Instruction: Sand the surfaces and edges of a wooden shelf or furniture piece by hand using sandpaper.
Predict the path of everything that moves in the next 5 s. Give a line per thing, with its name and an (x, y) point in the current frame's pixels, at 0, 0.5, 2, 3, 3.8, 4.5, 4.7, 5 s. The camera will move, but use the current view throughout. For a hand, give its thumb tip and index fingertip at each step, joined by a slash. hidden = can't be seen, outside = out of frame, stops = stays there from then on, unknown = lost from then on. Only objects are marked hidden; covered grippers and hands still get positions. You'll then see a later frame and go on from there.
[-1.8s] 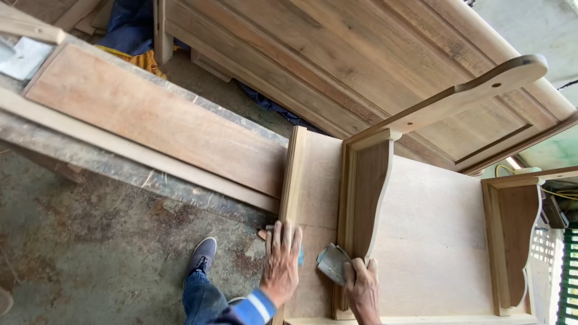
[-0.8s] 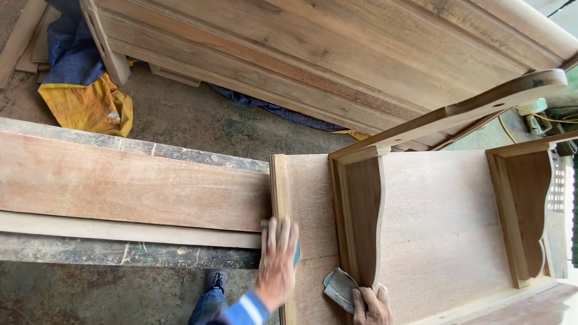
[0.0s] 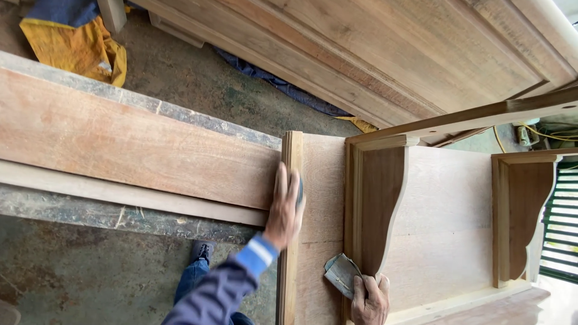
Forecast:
folded sandpaper piece with blue backing: (294, 188) (292, 188) (296, 208) (278, 196) (283, 151) (277, 183) (282, 200) (284, 162)
left hand: (303, 195)/(294, 169) (302, 192)/(288, 166) (302, 219)/(298, 187) (284, 199)/(280, 176) (285, 150)/(282, 133) (277, 184)/(281, 164) (284, 206)/(279, 182) (286, 162)/(283, 141)

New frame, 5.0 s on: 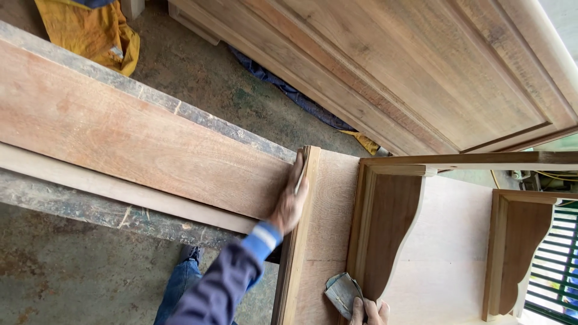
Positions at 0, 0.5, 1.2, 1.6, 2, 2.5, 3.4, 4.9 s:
folded sandpaper piece with blue backing: (300, 174) (314, 155) (292, 249) (283, 252) (263, 310) outside outside (285, 273)
bundle of grey-blue sandpaper sheets: (343, 293) (344, 289) (346, 283) (346, 281) (348, 278) (351, 271) stops
left hand: (305, 176)/(300, 152) (328, 169)/(322, 139) (296, 261)/(292, 231) (284, 267)/(287, 232) (262, 321)/(274, 286) outside outside/(296, 309) (291, 286)/(288, 254)
right hand: (359, 297)/(359, 298) (358, 294)/(360, 295) (359, 286)/(363, 289) (359, 286)/(364, 288) (360, 281)/(367, 280) (361, 274)/(369, 274) stops

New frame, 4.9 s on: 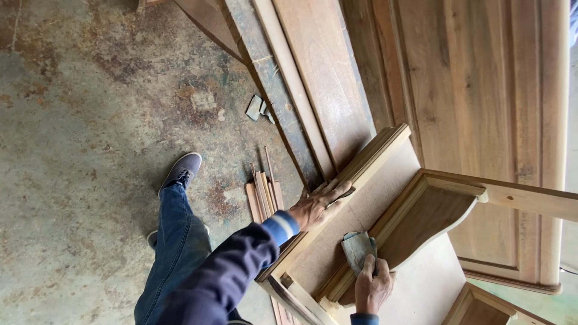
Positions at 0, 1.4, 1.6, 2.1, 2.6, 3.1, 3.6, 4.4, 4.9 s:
folded sandpaper piece with blue backing: (339, 196) (360, 182) (365, 175) (269, 252) (257, 259) (271, 235) (297, 215) (364, 179) (398, 142)
bundle of grey-blue sandpaper sheets: (359, 252) (350, 259) (356, 256) (365, 248) (367, 247) (366, 247) (365, 250) (359, 251) (355, 252)
left hand: (342, 206)/(348, 184) (366, 179)/(369, 164) (364, 183)/(370, 166) (272, 254)/(294, 244) (254, 262)/(281, 249) (275, 235)/(295, 224) (298, 213)/(309, 207) (351, 182)/(368, 160) (391, 149)/(402, 129)

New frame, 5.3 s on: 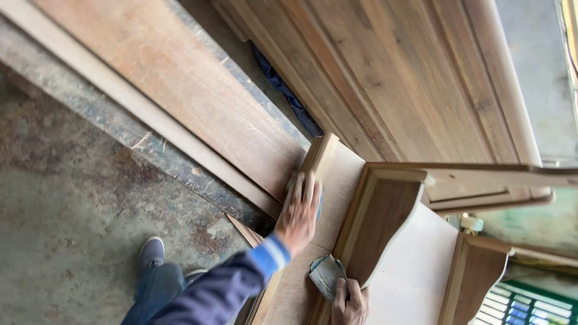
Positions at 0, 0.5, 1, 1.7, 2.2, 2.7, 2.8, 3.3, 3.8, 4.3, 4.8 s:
folded sandpaper piece with blue backing: (310, 196) (262, 252) (182, 296) outside outside (289, 242) (304, 211) (271, 245) (10, 60) outside outside
bundle of grey-blue sandpaper sheets: (327, 276) (339, 276) (209, 272) (170, 313) (260, 225) (220, 182) (184, 166) (104, 156) outside hidden hidden
left hand: (309, 205)/(317, 178) (257, 275)/(277, 264) (196, 280)/(201, 291) (158, 315)/(164, 316) (257, 228)/(269, 221) (216, 189)/(220, 144) (182, 174)/(178, 128) (93, 158)/(85, 116) outside unknown
right hand: (341, 281)/(343, 279) (351, 287)/(350, 293) (209, 295)/(206, 291) outside outside (279, 252)/(303, 232) (295, 220)/(317, 200) (259, 259)/(274, 234) (2, 69)/(29, 69) outside outside

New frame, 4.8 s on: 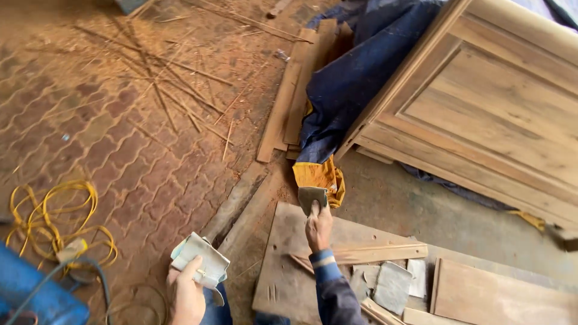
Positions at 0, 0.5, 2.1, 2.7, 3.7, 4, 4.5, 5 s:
folded sandpaper piece with blue backing: (312, 200) (320, 194) (431, 247) outside outside outside outside outside
bundle of grey-blue sandpaper sheets: (201, 261) (159, 141) outside outside outside outside outside outside
left hand: (196, 258)/(192, 244) (163, 138)/(164, 129) outside outside outside outside outside outside
right hand: (317, 201)/(315, 199) (322, 193)/(326, 193) (435, 255)/(438, 260) outside outside outside outside outside

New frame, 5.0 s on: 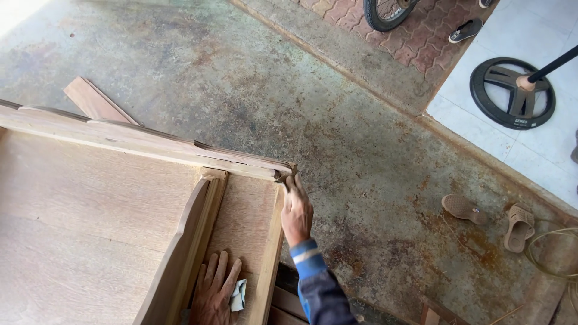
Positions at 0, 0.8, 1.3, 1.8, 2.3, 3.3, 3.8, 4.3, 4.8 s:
folded sandpaper piece with blue backing: (286, 178) (279, 189) (280, 195) (286, 218) (294, 216) (298, 224) (282, 206) (280, 208) (280, 192)
left hand: (244, 288)/(236, 258) (243, 283)/(237, 253) (242, 284)/(236, 252) (237, 283)/(232, 255) (235, 284)/(232, 256) (239, 278)/(234, 250) (240, 278)/(235, 250) (235, 287)/(239, 246) (242, 281)/(240, 246)
right hand: (287, 197)/(289, 182) (277, 210)/(272, 200) (276, 215)/(274, 199) (287, 213)/(284, 201) (292, 212)/(279, 221) (300, 220)/(291, 208) (285, 214)/(287, 195) (282, 219)/(285, 200) (281, 214)/(272, 201)

